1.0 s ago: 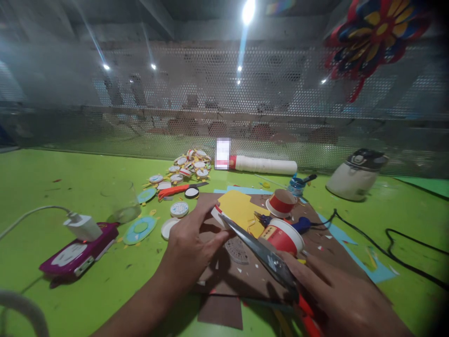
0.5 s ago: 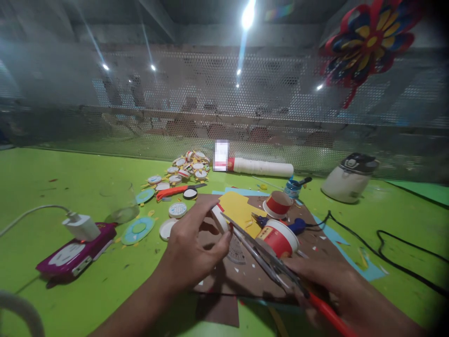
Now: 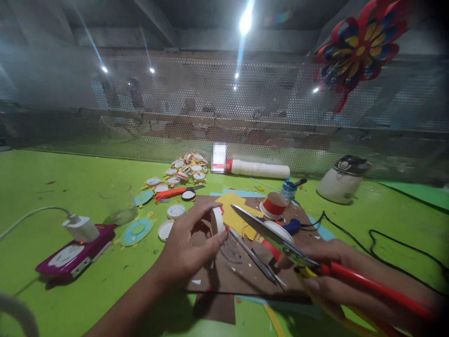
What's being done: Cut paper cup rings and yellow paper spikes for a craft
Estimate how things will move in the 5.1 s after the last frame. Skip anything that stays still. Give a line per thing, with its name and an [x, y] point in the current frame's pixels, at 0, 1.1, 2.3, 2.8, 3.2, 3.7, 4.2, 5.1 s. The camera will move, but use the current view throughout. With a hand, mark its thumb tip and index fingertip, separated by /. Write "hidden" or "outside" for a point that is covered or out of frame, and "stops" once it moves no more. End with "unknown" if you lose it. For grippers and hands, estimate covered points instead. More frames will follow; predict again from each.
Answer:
large scissors with red and yellow handles: [298, 258] [270, 259] hidden hidden [275, 261] stops
shallow red and white paper cup base ring: [218, 223] [205, 205] [218, 217] [218, 217] [218, 215] [215, 213] stops
left hand: [225, 231]/[223, 206] [213, 215]/[203, 189] [221, 233]/[220, 202] [223, 235]/[222, 203] [222, 234]/[220, 202] [222, 229]/[218, 200] [217, 228]/[216, 198] [223, 228]/[220, 200]
right hand: [303, 281]/[287, 276] [290, 277]/[272, 246] unknown

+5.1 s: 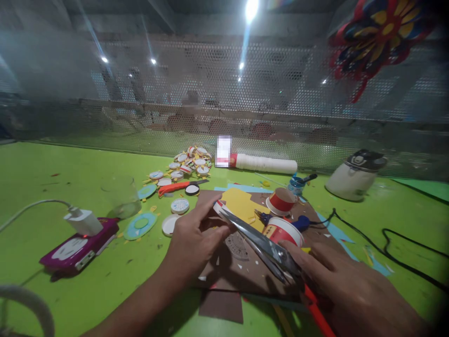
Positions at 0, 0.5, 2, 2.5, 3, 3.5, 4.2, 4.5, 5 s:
right hand: [307, 280]/[280, 248] [305, 277]/[278, 245] [306, 279]/[285, 251] [306, 278]/[281, 253] [305, 283]/[280, 252] [307, 284]/[280, 251] [295, 282]/[271, 246] [301, 281]/[274, 250] [301, 281]/[274, 250]

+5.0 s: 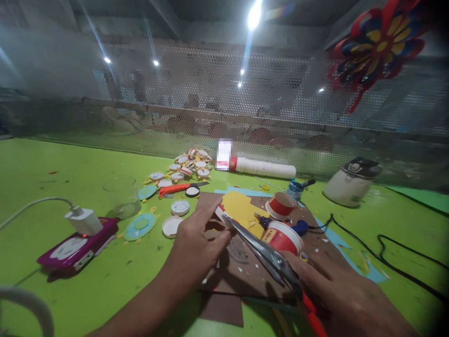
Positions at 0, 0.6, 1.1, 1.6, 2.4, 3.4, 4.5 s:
large scissors with red and yellow handles: [281, 266] [281, 267] [282, 268] [282, 269] [282, 270] [348, 254] [293, 247]
shallow red and white paper cup base ring: [222, 214] [222, 215] [224, 216] [224, 215] [224, 217] [242, 232] [254, 249]
left hand: [226, 230]/[226, 197] [228, 229]/[228, 201] [228, 233]/[228, 203] [228, 231]/[228, 202] [228, 231]/[229, 203] [246, 246]/[244, 217] [250, 265]/[257, 233]
right hand: [301, 284]/[276, 253] [299, 288]/[274, 252] [303, 291]/[276, 257] [292, 294]/[273, 250] [296, 295]/[274, 251] [321, 267]/[302, 244] [266, 253]/[260, 223]

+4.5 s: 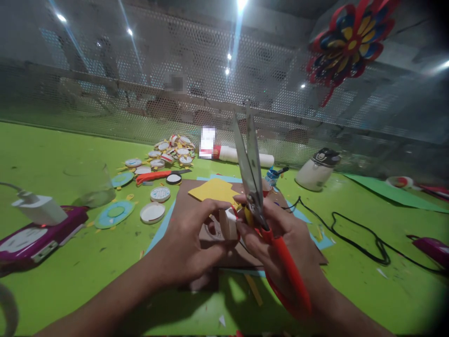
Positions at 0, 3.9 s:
large scissors with red and yellow handles: [262, 220] [292, 265]
shallow red and white paper cup base ring: [229, 225] [208, 207]
left hand: [225, 240]/[232, 212] [209, 211]/[217, 190]
right hand: [239, 227]/[235, 202] [286, 284]/[270, 265]

